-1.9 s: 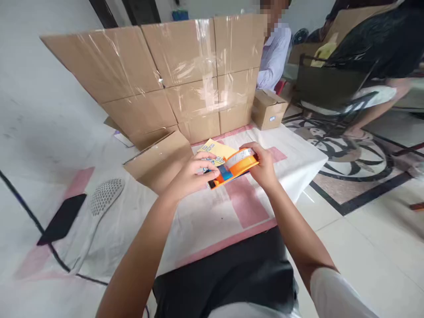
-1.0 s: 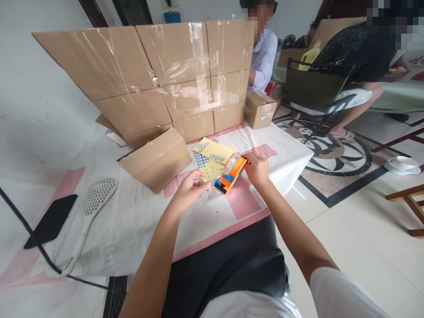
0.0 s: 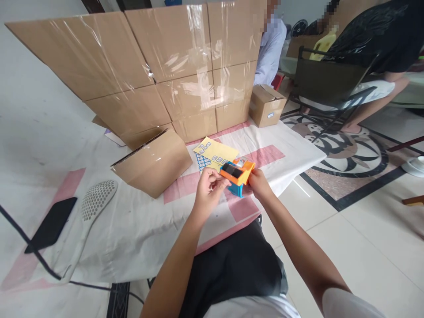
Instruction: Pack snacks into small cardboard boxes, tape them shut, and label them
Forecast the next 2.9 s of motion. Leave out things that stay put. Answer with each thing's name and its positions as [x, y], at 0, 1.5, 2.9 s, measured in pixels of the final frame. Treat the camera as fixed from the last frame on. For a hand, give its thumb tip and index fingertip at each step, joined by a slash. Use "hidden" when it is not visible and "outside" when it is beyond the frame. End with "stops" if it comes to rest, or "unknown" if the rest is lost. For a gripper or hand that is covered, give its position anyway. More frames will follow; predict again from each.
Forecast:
orange and blue tape dispenser: [237, 174] [240, 130] [240, 130]
small cardboard box: [152, 162] [158, 157] [157, 176]
left hand: [225, 177]/[214, 177] [152, 163]/[142, 153] [147, 192]/[147, 174]
right hand: [240, 168]/[244, 177] [191, 138]/[199, 146] [180, 191]/[173, 156]

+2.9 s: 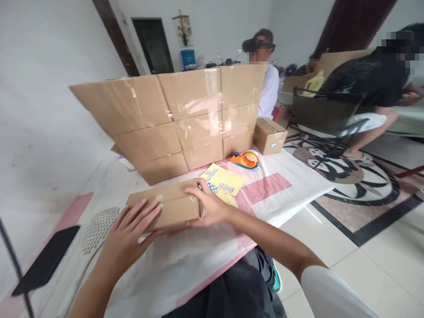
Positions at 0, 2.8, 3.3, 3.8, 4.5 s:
small cardboard box: [166, 206] [272, 138] stops
small cardboard box: hidden hidden hidden [157, 198] [164, 203]
purple packet: hidden [101, 161] [69, 154] [164, 199] [164, 199]
left hand: [156, 227]/[160, 208] [107, 167]/[88, 163] [81, 167]/[74, 174] [121, 216]/[118, 191] [147, 204]/[128, 181]

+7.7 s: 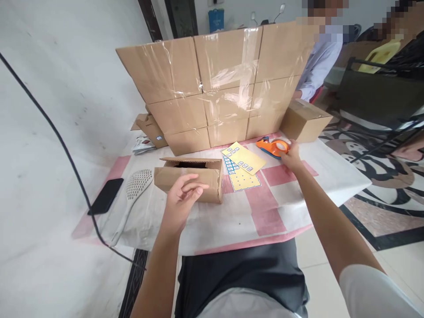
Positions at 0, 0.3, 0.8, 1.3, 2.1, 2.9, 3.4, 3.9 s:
small cardboard box: [191, 179] [191, 179] [191, 179] [192, 181] [194, 181] [194, 179] [354, 157] [305, 128]
left hand: [202, 186]/[197, 177] [203, 195]/[199, 185] [193, 204]/[191, 193] [180, 186]/[179, 174] [182, 178]/[191, 173] [185, 188]/[193, 177] [189, 208]/[194, 199] [183, 203]/[188, 197]
right hand: [277, 151]/[290, 138] [228, 196]/[224, 181] [199, 206]/[197, 198] [218, 191]/[222, 200] [189, 169]/[194, 169] [213, 204]/[217, 165] [357, 175]/[409, 161] [302, 141]/[339, 123]

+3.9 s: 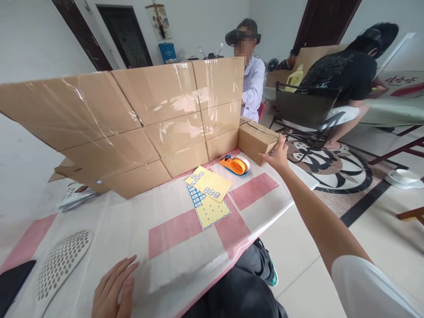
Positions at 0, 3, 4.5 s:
small cardboard box: [81, 175] [142, 232] [107, 270]
white snack bag: [78, 196] [127, 218] [95, 262]
left hand: [133, 273]/[141, 260] [87, 237]/[95, 224] unknown
right hand: [259, 154]/[282, 135] [168, 245]/[165, 197] [145, 231]/[158, 215]

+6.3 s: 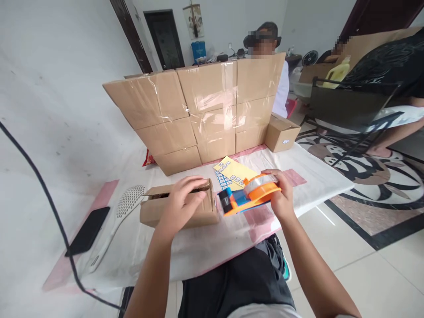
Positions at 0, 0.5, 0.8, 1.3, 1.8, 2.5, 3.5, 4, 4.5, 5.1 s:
orange and blue tape dispenser: [250, 193] [246, 203] [247, 208] [266, 212] [260, 160] [252, 159] stops
yellow label sheet: [235, 172] [235, 172] [235, 172] [235, 172] [235, 172] [235, 172] [232, 170] [249, 196] [248, 204] [258, 192]
left hand: [202, 193]/[207, 187] [215, 212]/[217, 221] [209, 219]/[211, 203] [232, 238]/[221, 231] [197, 230]/[186, 216] [168, 212]/[158, 200] [189, 208]/[186, 192] [250, 220]/[252, 210] [249, 230]/[251, 225] [224, 242]/[228, 234]
right hand: [269, 186]/[263, 174] [261, 194]/[250, 182] [265, 203]/[253, 186] [256, 212]/[250, 214] [265, 165]/[271, 154] [191, 190]/[193, 195] [238, 179]/[242, 168] [263, 204]/[254, 197] [263, 213]/[248, 203] [247, 210]/[246, 211]

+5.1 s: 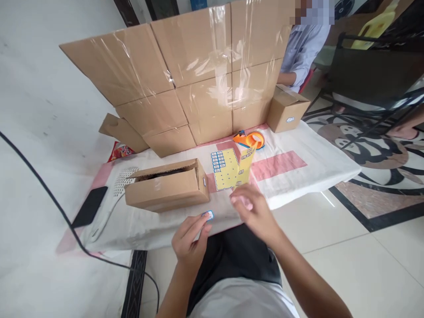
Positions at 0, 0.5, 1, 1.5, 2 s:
small blue and white label: [208, 216] [217, 203] [204, 182] [202, 187] hidden
left hand: [207, 223]/[211, 215] [217, 205]/[207, 198] [155, 205]/[141, 205] unknown
right hand: [233, 193]/[233, 194] [220, 202]/[218, 202] [206, 180]/[206, 184] [193, 208]/[193, 159] unknown

